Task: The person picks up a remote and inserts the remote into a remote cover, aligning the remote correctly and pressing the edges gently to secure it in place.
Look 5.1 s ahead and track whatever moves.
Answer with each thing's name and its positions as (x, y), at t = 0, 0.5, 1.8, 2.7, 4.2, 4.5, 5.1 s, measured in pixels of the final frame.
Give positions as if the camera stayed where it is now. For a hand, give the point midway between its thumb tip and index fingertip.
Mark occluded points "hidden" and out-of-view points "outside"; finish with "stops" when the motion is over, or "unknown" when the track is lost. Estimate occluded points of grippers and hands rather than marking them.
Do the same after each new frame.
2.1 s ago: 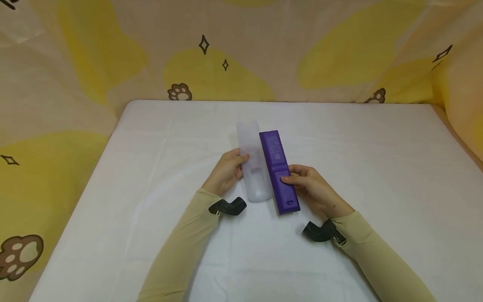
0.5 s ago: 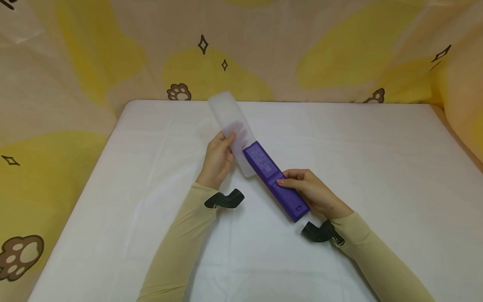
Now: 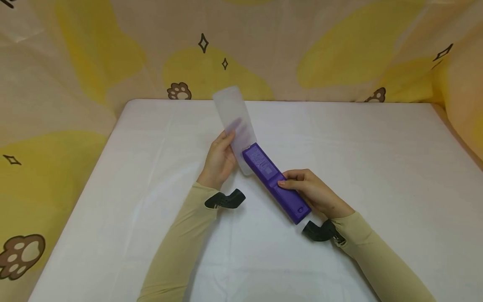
purple remote control: (275, 182) (276, 185) (273, 182) (276, 178) (270, 175) (262, 168) (261, 169)
translucent silicone remote cover: (237, 131) (239, 133) (242, 129) (245, 132) (249, 138) (240, 128) (243, 128)
left hand: (233, 127) (240, 131) (242, 129) (248, 134) (253, 140) (245, 134) (247, 134)

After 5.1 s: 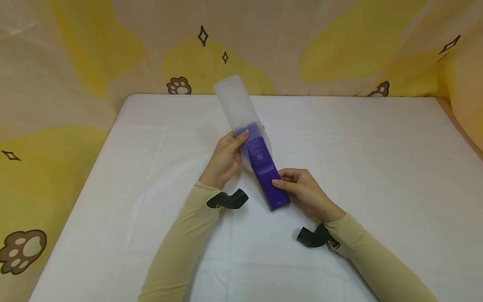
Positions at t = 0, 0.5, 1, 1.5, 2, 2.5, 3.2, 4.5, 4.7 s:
purple remote control: (262, 165) (263, 167) (263, 167) (264, 166) (264, 165) (262, 164) (257, 157) stops

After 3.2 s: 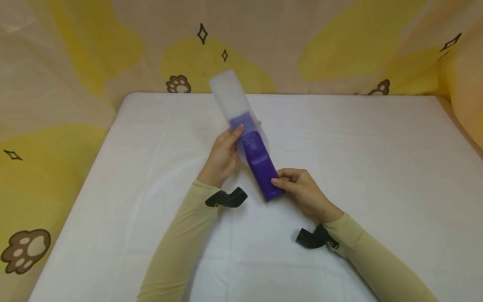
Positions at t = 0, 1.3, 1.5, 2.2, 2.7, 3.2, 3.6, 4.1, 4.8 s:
translucent silicone remote cover: (239, 118) (247, 123) (248, 124) (250, 124) (251, 125) (252, 127) (253, 127) stops
left hand: (243, 123) (251, 128) (252, 129) (253, 129) (254, 130) (256, 132) stops

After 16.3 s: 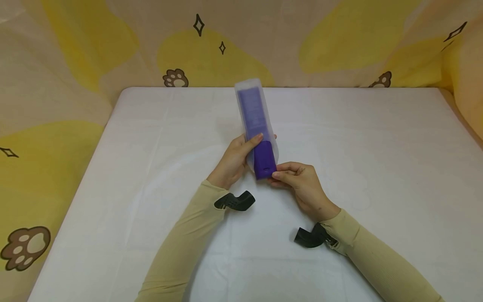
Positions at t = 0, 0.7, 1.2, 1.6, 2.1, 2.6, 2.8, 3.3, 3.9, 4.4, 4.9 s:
left hand: (262, 134) (262, 133) (263, 134) (263, 134) (265, 136) stops
right hand: (271, 172) (270, 173) (271, 173) (271, 173) (272, 171) (272, 170) (273, 170) (273, 169) (274, 169) (273, 168) (278, 163)

